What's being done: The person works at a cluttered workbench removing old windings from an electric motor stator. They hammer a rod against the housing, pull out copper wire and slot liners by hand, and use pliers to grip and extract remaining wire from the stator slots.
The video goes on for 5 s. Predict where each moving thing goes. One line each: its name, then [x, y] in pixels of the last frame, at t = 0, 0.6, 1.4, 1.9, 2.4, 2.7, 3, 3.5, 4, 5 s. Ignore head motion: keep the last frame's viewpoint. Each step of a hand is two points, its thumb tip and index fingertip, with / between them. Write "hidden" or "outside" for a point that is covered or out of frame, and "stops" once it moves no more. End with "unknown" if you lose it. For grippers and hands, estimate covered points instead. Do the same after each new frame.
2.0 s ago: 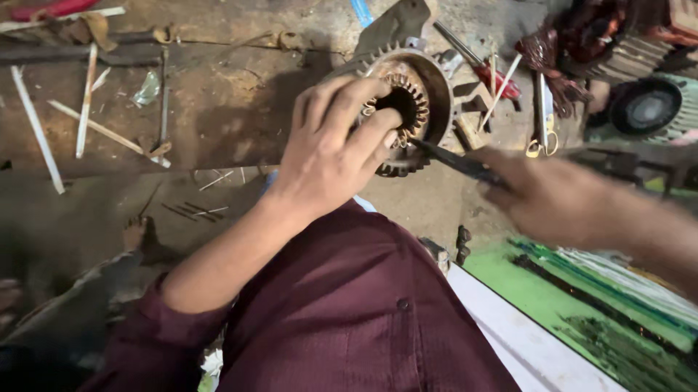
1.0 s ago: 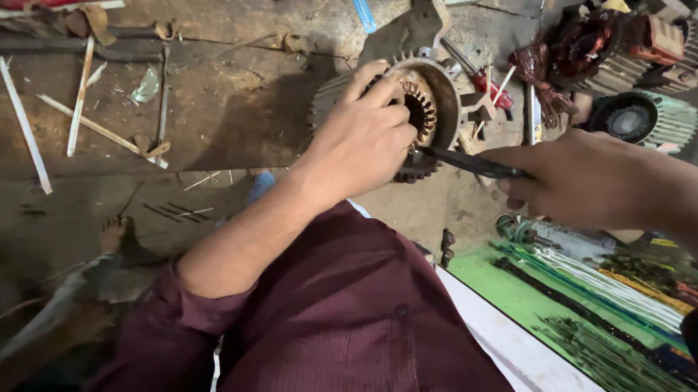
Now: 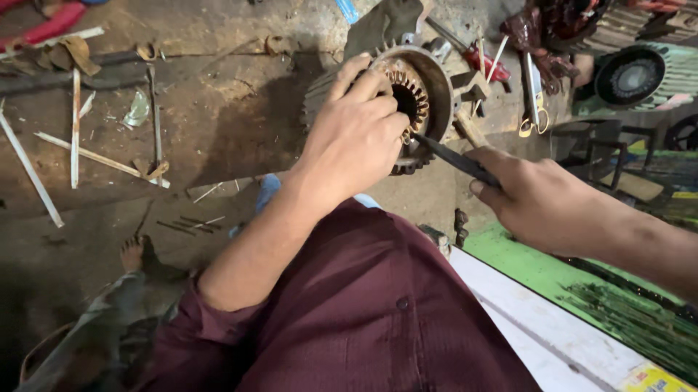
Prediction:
long-nose pliers with black and teal handles: [469, 167] [482, 159] [486, 116] [482, 116] [483, 126] [476, 123] [479, 136] [465, 152] [598, 132] [512, 134]
brown slot liner strip: hidden hidden hidden hidden hidden hidden hidden [413, 110] [543, 92] hidden
left hand: [399, 131]/[394, 133] [394, 126]/[405, 104] [383, 125]/[394, 93] [384, 127]/[394, 94] [385, 126]/[399, 85] [387, 122]/[397, 88] [387, 122]/[399, 78] [391, 126]/[399, 85] [565, 132]/[632, 110] [202, 220]/[132, 219]
right hand: [470, 187]/[469, 159] [523, 193]/[493, 144] [533, 128]/[489, 94] [525, 130]/[483, 102] [524, 137]/[468, 103] [528, 144]/[473, 104] [507, 158]/[488, 132] [468, 175]/[471, 139] [566, 176]/[579, 139] [508, 152]/[502, 112]

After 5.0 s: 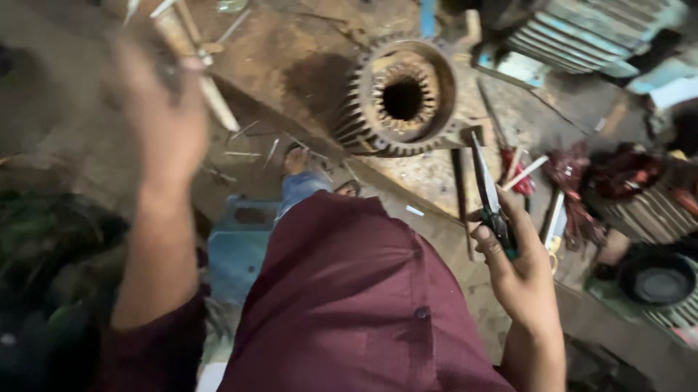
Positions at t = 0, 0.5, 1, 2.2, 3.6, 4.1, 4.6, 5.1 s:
long-nose pliers with black and teal handles: [494, 216] [483, 188] [483, 168] [475, 187] [443, 194] [444, 171] [439, 181] [450, 224]
left hand: [192, 59]/[149, 17] [401, 52]/[391, 3] [431, 62]/[433, 12] [428, 70]/[439, 35] [429, 85]/[445, 41] [429, 80]/[443, 58] [424, 76]/[438, 53] [429, 81]/[441, 57]
right hand: [481, 229]/[496, 192] [480, 217]/[490, 179] [494, 181]/[494, 173] [470, 210]/[482, 189] [447, 218]/[455, 184] [465, 222]/[456, 159] [431, 199]/[466, 191] [429, 231]/[446, 223]

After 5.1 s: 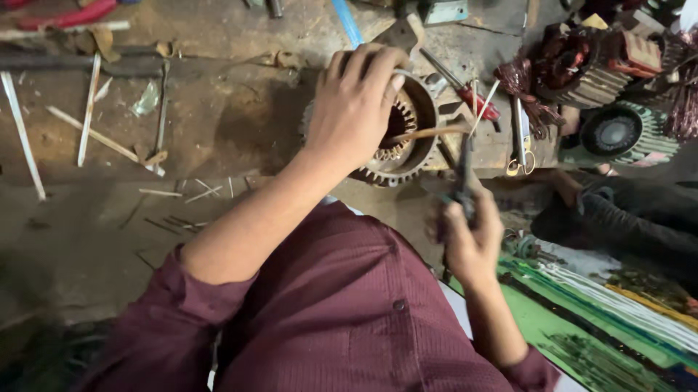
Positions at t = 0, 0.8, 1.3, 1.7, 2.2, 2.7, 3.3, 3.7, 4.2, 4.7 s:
long-nose pliers with black and teal handles: [462, 191] [470, 181] [456, 179] [459, 189] [461, 186] [451, 179] [438, 171] [431, 159] [433, 166] [435, 167]
left hand: [396, 87]/[399, 62] [393, 82]/[397, 52] [397, 79]/[401, 53] [392, 85]/[400, 51] [396, 87]/[404, 63] [395, 85]/[398, 56] [388, 129]/[389, 124] [385, 126]/[385, 127] [382, 108]/[410, 70] [380, 96]/[404, 53]
right hand: [450, 206]/[457, 189] [492, 207]/[491, 191] [468, 197]/[475, 185] [473, 218]/[477, 207] [486, 221]/[476, 179] [494, 214]/[467, 166] [473, 203]/[446, 158] [467, 188]/[441, 142] [429, 186]/[451, 177] [428, 189]/[445, 203]

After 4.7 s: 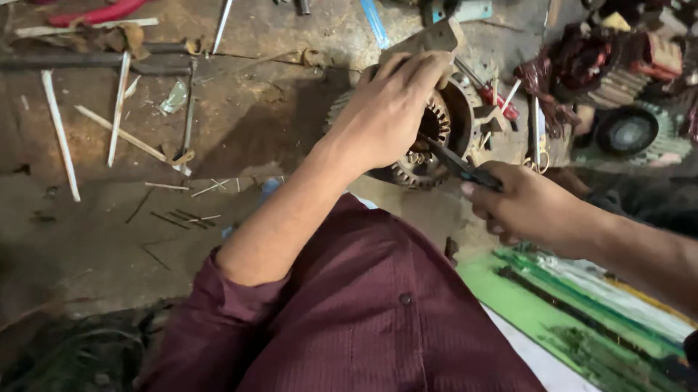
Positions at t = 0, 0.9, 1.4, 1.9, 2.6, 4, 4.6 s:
finned electric motor stator housing: [410, 122] [418, 131] [413, 124] [410, 113] [421, 110] [421, 115] [418, 116]
long-nose pliers with black and teal handles: [465, 170] [642, 297] [529, 220] [510, 192] [517, 133] [537, 152] [519, 150]
left hand: [413, 98]/[442, 56] [430, 102]/[436, 68] [395, 194]/[379, 143] [454, 159]/[412, 130] [435, 61]/[424, 15] [435, 69]/[441, 33] [436, 71]/[443, 29]
right hand: [457, 191]/[472, 205] [664, 267]/[637, 259] [522, 231]/[514, 220] [499, 207]/[496, 181] [539, 152]/[520, 122] [555, 179]/[549, 144] [533, 168]/[521, 143]

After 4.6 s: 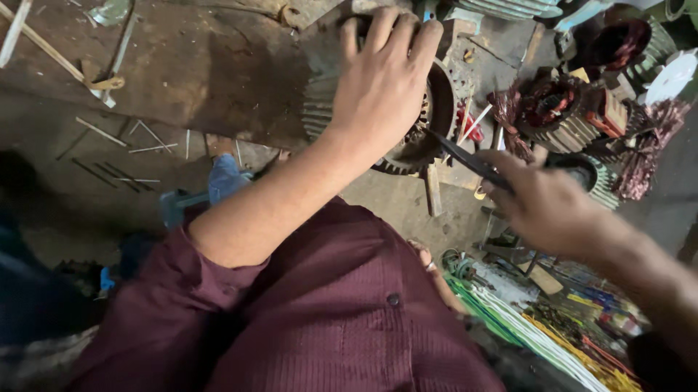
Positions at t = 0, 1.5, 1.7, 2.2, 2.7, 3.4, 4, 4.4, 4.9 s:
finned electric motor stator housing: [388, 109] [388, 105] [388, 108] [395, 104] [402, 106] [390, 109] [389, 111] [395, 109] [396, 113]
long-nose pliers with black and teal handles: [480, 167] [467, 149] [463, 159] [435, 172] [449, 176] [478, 184] [474, 172] [475, 178] [477, 185]
left hand: [416, 66]/[431, 21] [416, 63]/[430, 17] [416, 63]/[432, 22] [450, 51]/[431, 23] [448, 55]/[425, 30] [448, 61]/[426, 23] [451, 60]/[429, 26] [449, 61]/[429, 30] [428, 53]/[428, 22]
right hand: [490, 186]/[482, 160] [474, 186]/[477, 128] [463, 179]/[466, 172] [425, 189]/[425, 182] [679, 307]/[683, 286] [486, 206]/[483, 168] [517, 200]/[508, 188] [570, 255]/[565, 224] [493, 206]/[489, 180]

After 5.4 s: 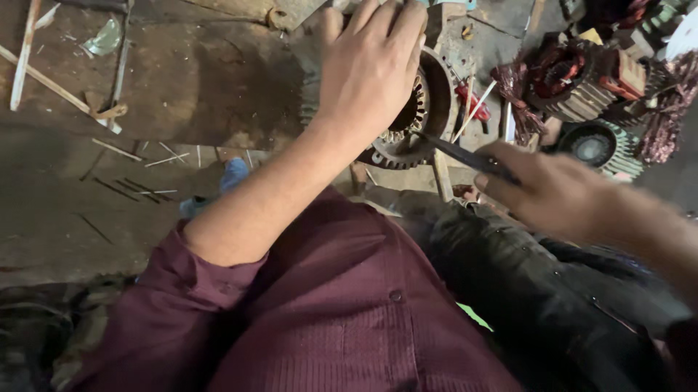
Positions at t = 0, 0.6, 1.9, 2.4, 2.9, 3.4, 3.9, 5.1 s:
finned electric motor stator housing: [387, 105] [383, 101] [400, 102] [407, 99] [404, 99] [404, 100] [393, 102] [384, 99]
long-nose pliers with black and teal handles: [476, 161] [494, 161] [458, 192] [459, 180] [432, 165] [468, 169] [465, 154] [471, 172]
left hand: [420, 36]/[419, 3] [423, 43]/[422, 7] [415, 41]/[413, 35] [405, 48]/[403, 45] [387, 53]/[388, 47] [400, 44]/[400, 38] [413, 38]/[409, 31] [420, 38]/[413, 22]
right hand: [482, 182]/[483, 161] [513, 185]/[510, 164] [456, 206]/[461, 187] [450, 191]/[448, 180] [426, 172]/[424, 166] [470, 183]/[470, 158] [517, 184]/[480, 138] [477, 193]/[468, 154]

